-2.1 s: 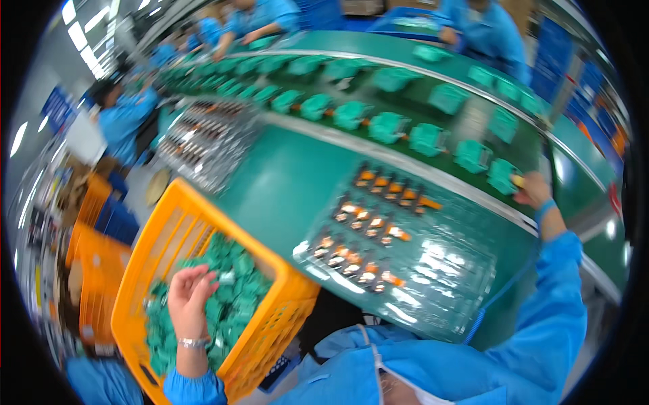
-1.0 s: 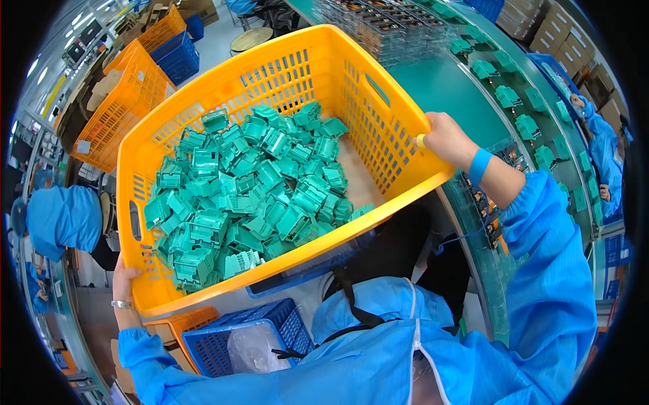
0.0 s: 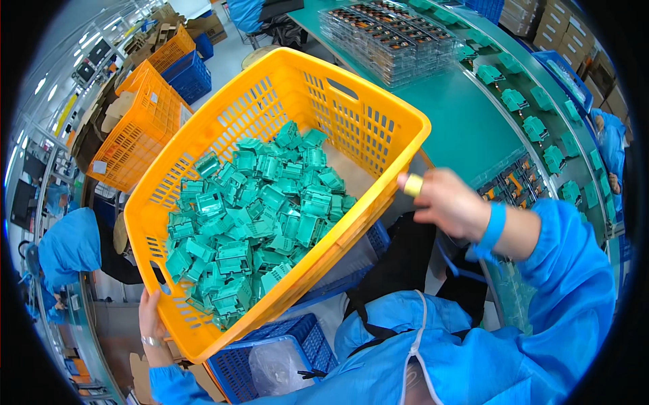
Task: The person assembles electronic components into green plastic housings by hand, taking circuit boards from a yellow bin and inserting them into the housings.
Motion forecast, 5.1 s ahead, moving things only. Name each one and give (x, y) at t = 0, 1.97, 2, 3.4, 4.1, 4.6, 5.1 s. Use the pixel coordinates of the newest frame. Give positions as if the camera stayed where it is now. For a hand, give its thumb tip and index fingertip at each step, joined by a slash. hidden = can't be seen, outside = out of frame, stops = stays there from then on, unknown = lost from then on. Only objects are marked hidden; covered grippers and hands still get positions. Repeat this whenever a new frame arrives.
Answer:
yellow plastic basket of green housings: (272, 208) (236, 170) (238, 172) (244, 189) (268, 196) (297, 186) (303, 172)
left hand: (160, 295)/(156, 282) (247, 318)/(230, 311) (249, 316)/(233, 309) (269, 309)/(270, 311) (158, 291)/(156, 261) (251, 297)/(226, 272) (186, 257)/(181, 237)
right hand: (401, 175)/(404, 180) (273, 94)/(272, 88) (270, 95)/(269, 88) (296, 282)/(296, 292) (323, 252)/(316, 261) (375, 157)/(373, 165) (396, 122)/(394, 124)

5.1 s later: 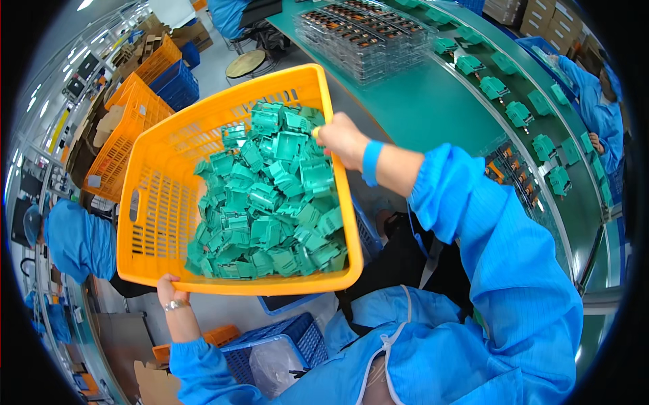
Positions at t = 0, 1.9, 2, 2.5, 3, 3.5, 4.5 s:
yellow plastic basket of green housings: (243, 192) (418, 217) stops
green plastic housing: hidden hidden hidden (246, 212) (488, 163) (523, 210) (532, 214)
black component with orange ribbon cable: hidden (541, 219) (541, 219) (541, 219) (522, 193) (552, 223) (569, 248)
left hand: (174, 275)/(170, 258) (288, 267)/(286, 247) (284, 260)/(284, 244) (246, 218)/(237, 185) (473, 189)/(483, 180) (514, 215)/(518, 193) (514, 228)/(513, 210)

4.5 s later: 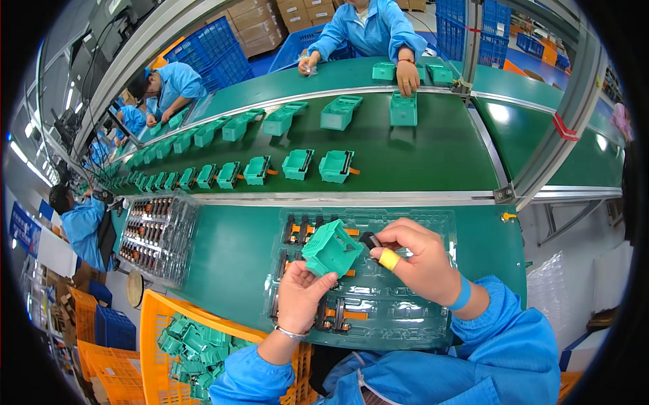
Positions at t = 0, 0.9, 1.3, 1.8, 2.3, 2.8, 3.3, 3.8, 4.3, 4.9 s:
green plastic housing: (332, 250) (358, 265) (377, 278) (410, 229) (371, 166) (344, 171) stops
black component with orange ribbon cable: (370, 242) (381, 254) (398, 268) (413, 222) (384, 162) (356, 167) stops
green plastic housing: hidden hidden hidden hidden hidden hidden hidden (210, 332) (347, 305) (341, 267)
black component with orange ribbon cable: (332, 272) (332, 272) (332, 272) (332, 272) (332, 272) (332, 272) (333, 272) (369, 268) (361, 302) (391, 243)
left hand: (333, 276)/(320, 264) (359, 293)/(341, 281) (375, 309)/(356, 298) (280, 322)/(258, 301) (212, 382)/(205, 378) (222, 362)/(218, 357) (245, 336)/(221, 321) (225, 349)/(213, 345) (331, 332)/(337, 325) (336, 286)/(327, 279)
right hand: (378, 253)/(378, 240) (382, 258)/(381, 247) (391, 272)/(397, 264) (424, 235)/(424, 227) (376, 160)/(382, 159) (351, 253)/(345, 249) (344, 271)/(355, 258) (372, 262)/(369, 257) (360, 295)/(358, 297) (389, 250)/(384, 233)

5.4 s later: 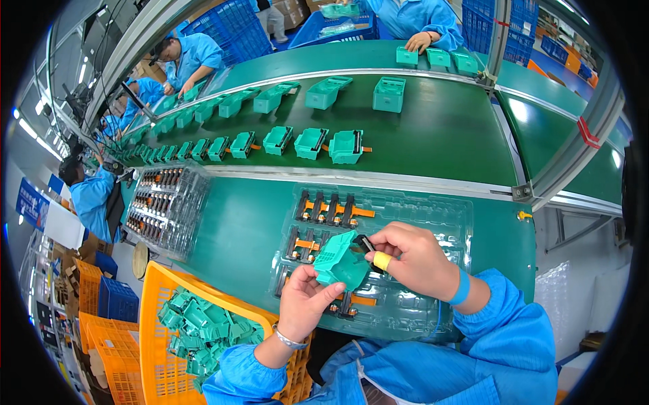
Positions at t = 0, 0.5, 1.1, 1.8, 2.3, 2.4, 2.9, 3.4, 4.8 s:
green plastic housing: (341, 261) (349, 269) (377, 252) (357, 144) (365, 271) (368, 279) (370, 270) (394, 280) (383, 139)
black component with orange ribbon cable: (370, 251) (370, 259) (388, 242) (375, 140) (365, 261) (368, 262) (382, 266) (396, 270) (395, 133)
left hand: (340, 287)/(324, 274) (344, 295)/(330, 281) (314, 302)/(289, 271) (187, 335)/(182, 329) (351, 269)/(358, 245) (351, 272)/(361, 249) (351, 273)/(361, 255) (375, 281)/(379, 267) (207, 354)/(201, 347)
right hand: (373, 257)/(373, 246) (370, 261)/(372, 251) (405, 255)/(402, 248) (391, 140)/(389, 134) (395, 268)/(393, 261) (395, 276)/(396, 270) (387, 280)/(392, 272) (418, 287)/(413, 280) (392, 130)/(396, 131)

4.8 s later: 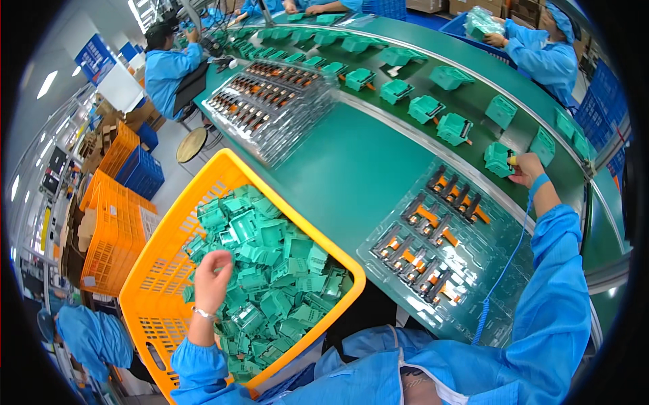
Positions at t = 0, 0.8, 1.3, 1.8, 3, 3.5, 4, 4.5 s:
green plastic housing: hidden (240, 261) (282, 249) (433, 237) (454, 260) (459, 266) (460, 271) (462, 276)
black component with orange ribbon cable: (474, 208) (474, 208) (472, 205) (509, 254) (487, 256) (494, 264) (496, 270) (492, 272)
left hand: (229, 266)/(226, 255) (234, 267)/(227, 257) (273, 261)/(264, 237) (416, 252)/(416, 231) (442, 290)/(431, 268) (444, 297)/(441, 266) (443, 299)/(442, 267) (444, 303)/(441, 275)
right hand: (507, 156)/(510, 159) (462, 210)/(462, 203) (467, 203)/(477, 202) (497, 259)/(501, 245) (476, 260)/(477, 253) (483, 267)/(484, 258) (483, 271)/(484, 264) (477, 278)/(481, 272)

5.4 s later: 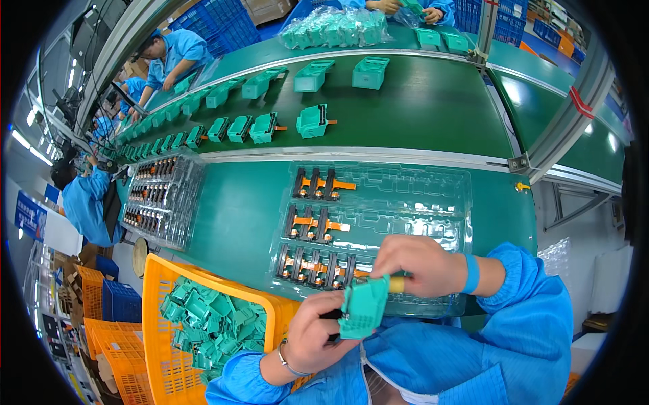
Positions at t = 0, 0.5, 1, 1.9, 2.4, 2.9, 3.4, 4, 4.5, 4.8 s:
green plastic housing: (364, 307) (380, 302) (390, 115) (354, 116) stops
black component with orange ribbon cable: (369, 273) (377, 286) (405, 112) (366, 110) stops
green plastic housing: hidden hidden hidden (219, 298) (188, 309) (303, 254) (341, 243) (349, 251) (358, 254) (388, 194)
black component with orange ribbon cable: (331, 184) (331, 184) (331, 184) (339, 172) (383, 175) (386, 192) (369, 227) (369, 236) (372, 241) (387, 187)
left hand: (365, 327)/(343, 320) (354, 316)/(351, 314) (240, 293)/(216, 279) (222, 304)/(210, 294) (191, 317)/(179, 306) (295, 267)/(301, 246) (354, 267)/(319, 236) (357, 276)/(325, 243) (364, 284)/(331, 247) (280, 268)/(254, 245)
right hand: (381, 288)/(378, 276) (406, 298)/(399, 292) (401, 111)/(409, 111) (333, 191)/(342, 184) (374, 185)/(376, 170) (386, 197)/(380, 190) (381, 238)/(379, 226) (374, 238)/(372, 228) (378, 248)/(379, 235) (414, 203)/(412, 193)

